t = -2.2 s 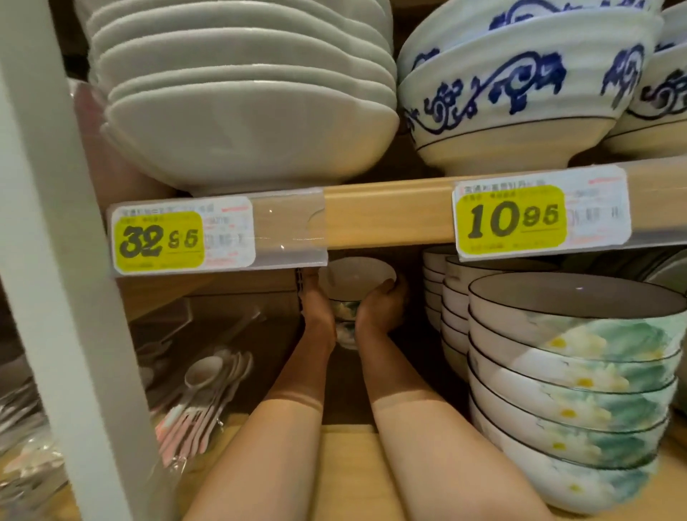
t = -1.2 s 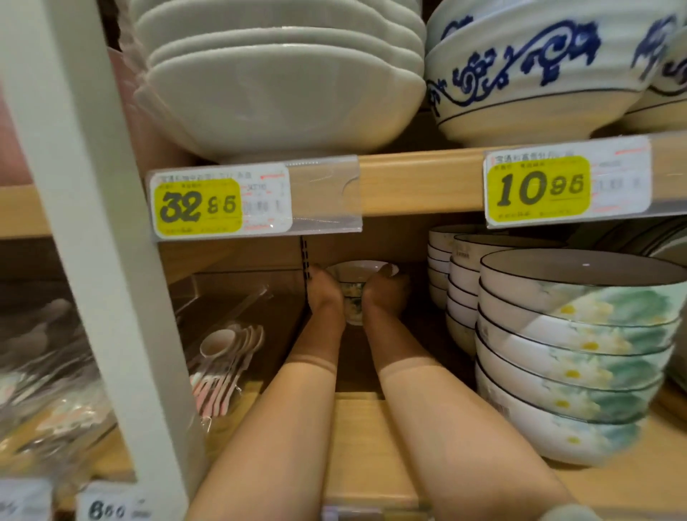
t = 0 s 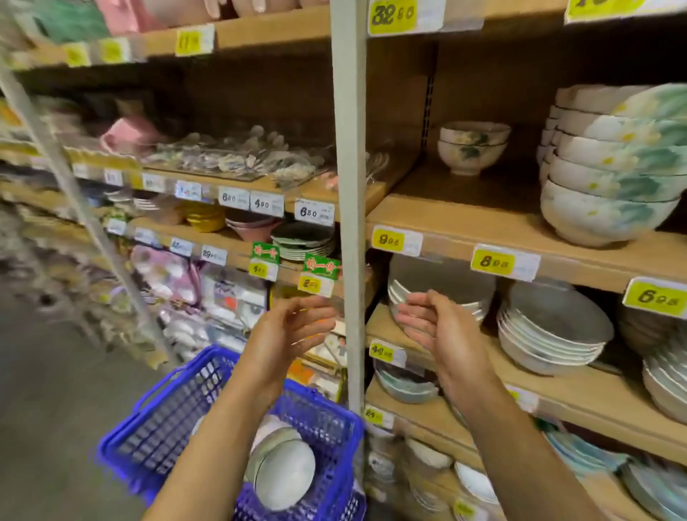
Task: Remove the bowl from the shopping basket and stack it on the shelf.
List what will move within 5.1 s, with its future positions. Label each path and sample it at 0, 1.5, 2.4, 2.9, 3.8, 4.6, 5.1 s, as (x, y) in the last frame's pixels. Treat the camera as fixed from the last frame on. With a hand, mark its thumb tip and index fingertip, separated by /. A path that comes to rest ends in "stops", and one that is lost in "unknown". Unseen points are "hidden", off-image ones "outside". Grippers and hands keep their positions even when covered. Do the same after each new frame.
white floral ceramic bowl: (284, 474) (289, 478) (241, 362) (206, 296) (340, 295) (500, 239) (452, 178)
left hand: (299, 301)/(323, 303) (273, 463)/(299, 441) (229, 366)/(253, 335) (217, 261)/(250, 258) (341, 233)/(365, 243) (434, 199)/(446, 188) (422, 164)/(439, 162)
right hand: (427, 294)/(402, 300) (298, 492)/(300, 501) (298, 357)/(298, 347) (310, 294)/(303, 275) (469, 271)/(469, 258) (554, 233)/(549, 202) (506, 181)/(495, 163)

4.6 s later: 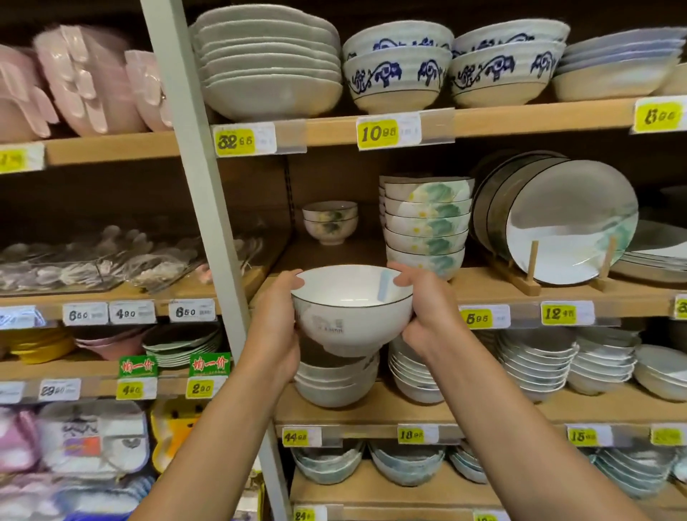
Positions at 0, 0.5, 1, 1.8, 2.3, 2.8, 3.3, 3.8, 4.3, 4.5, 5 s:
white floral ceramic bowl: (352, 308) (325, 270) (318, 256) (319, 208) (325, 194) (329, 201) stops
left hand: (302, 279)/(311, 267) (289, 247)/(303, 244) (290, 239)/(289, 235) (281, 187)/(285, 185) (291, 169)/(299, 166) (299, 183)/(305, 186) (303, 192)/(307, 193) (306, 192)/(303, 191) (297, 193)/(304, 199) (298, 197)/(308, 198) (275, 257)/(301, 254)
right hand: (395, 288)/(387, 264) (357, 251)/(347, 237) (336, 235)/(358, 222) (342, 183)/(341, 189) (345, 165)/(360, 170) (345, 182)/(362, 187) (351, 186)/(362, 192) (354, 190)/(361, 193) (352, 190)/(360, 194) (349, 189)/(346, 193) (337, 252)/(325, 248)

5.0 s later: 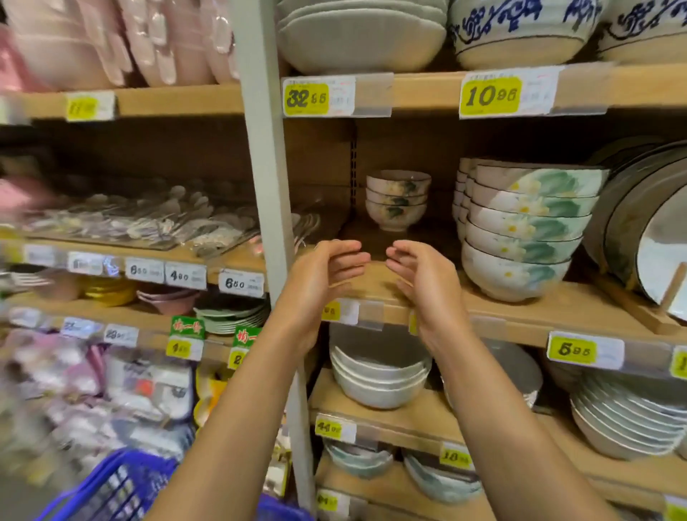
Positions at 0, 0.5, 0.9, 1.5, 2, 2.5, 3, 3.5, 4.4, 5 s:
white floral ceramic bowl: hidden outside outside outside outside outside (208, 461) (345, 423) (401, 271) (388, 245)
left hand: (333, 244)/(364, 244) (124, 490)/(163, 481) outside outside outside outside/(177, 495) (161, 416)/(187, 423) (248, 359)/(301, 352) (343, 225)/(376, 230) (356, 218)/(376, 217)
right hand: (405, 247)/(391, 241) (301, 466)/(279, 477) outside outside outside outside/(230, 509) (244, 446)/(247, 416) (412, 398)/(418, 358) (454, 256)/(460, 228) (425, 229)/(420, 222)

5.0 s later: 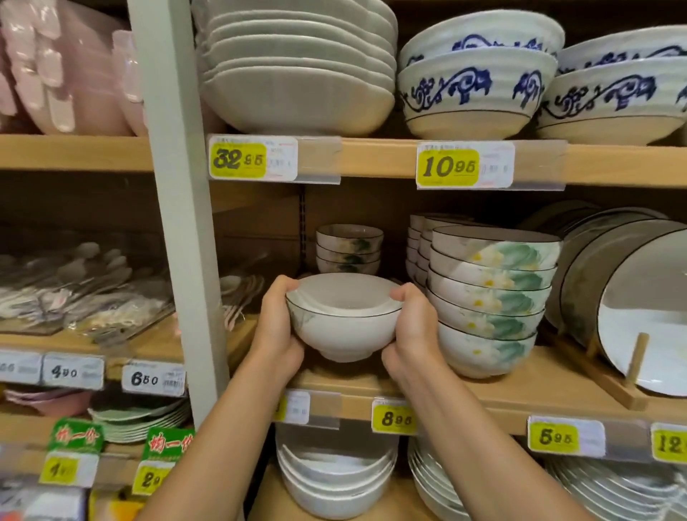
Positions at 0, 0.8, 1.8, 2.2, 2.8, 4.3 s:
white floral ceramic bowl: (345, 316) (332, 310) (337, 297) stops
left hand: (306, 287)/(329, 286) (290, 281)/(295, 279) unknown
right hand: (384, 297)/(379, 289) (366, 288)/(364, 283) unknown

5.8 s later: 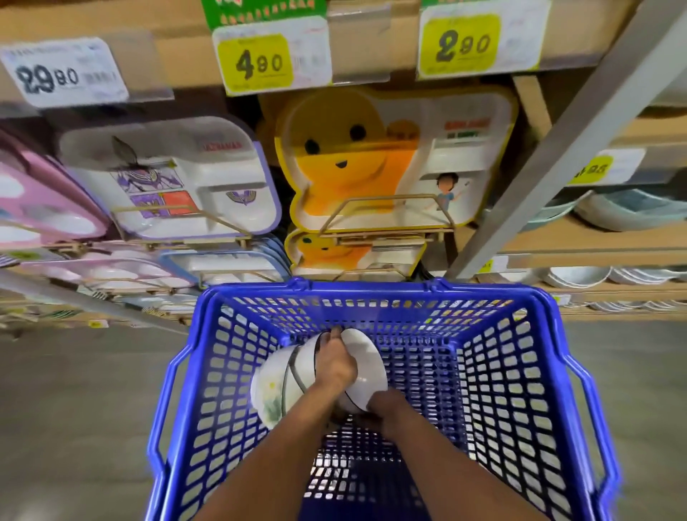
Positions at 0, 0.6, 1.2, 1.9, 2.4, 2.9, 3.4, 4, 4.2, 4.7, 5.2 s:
white floral ceramic bowl: (360, 371) (376, 355) (506, 289) hidden hidden hidden hidden hidden hidden hidden hidden
left hand: (341, 357)/(339, 327) (346, 362)/(329, 335) (378, 208)/(449, 218) unknown
right hand: (368, 411)/(362, 397) (407, 366)/(406, 344) (627, 312)/(583, 211) unknown

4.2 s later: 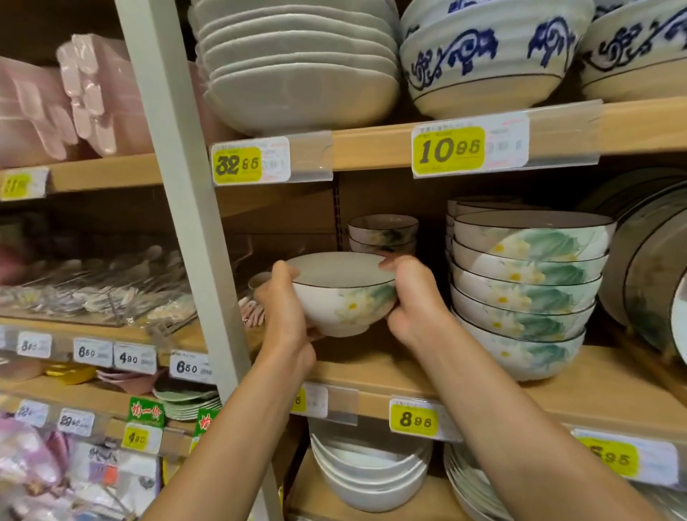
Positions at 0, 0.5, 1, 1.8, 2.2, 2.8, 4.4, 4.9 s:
white floral ceramic bowl: (341, 292) (352, 249) (369, 250) (369, 265) (368, 265) (356, 271) (356, 271) hidden
left hand: (299, 269)/(302, 273) (295, 215)/(313, 223) (324, 220)/(334, 227) (325, 246)/(327, 245) (328, 247)/(331, 253) (289, 244)/(294, 251) outside outside
right hand: (377, 268)/(375, 259) (397, 219)/(396, 225) (412, 219)/(412, 219) (411, 240)/(412, 243) (409, 237)/(417, 241) (393, 218)/(379, 227) outside outside

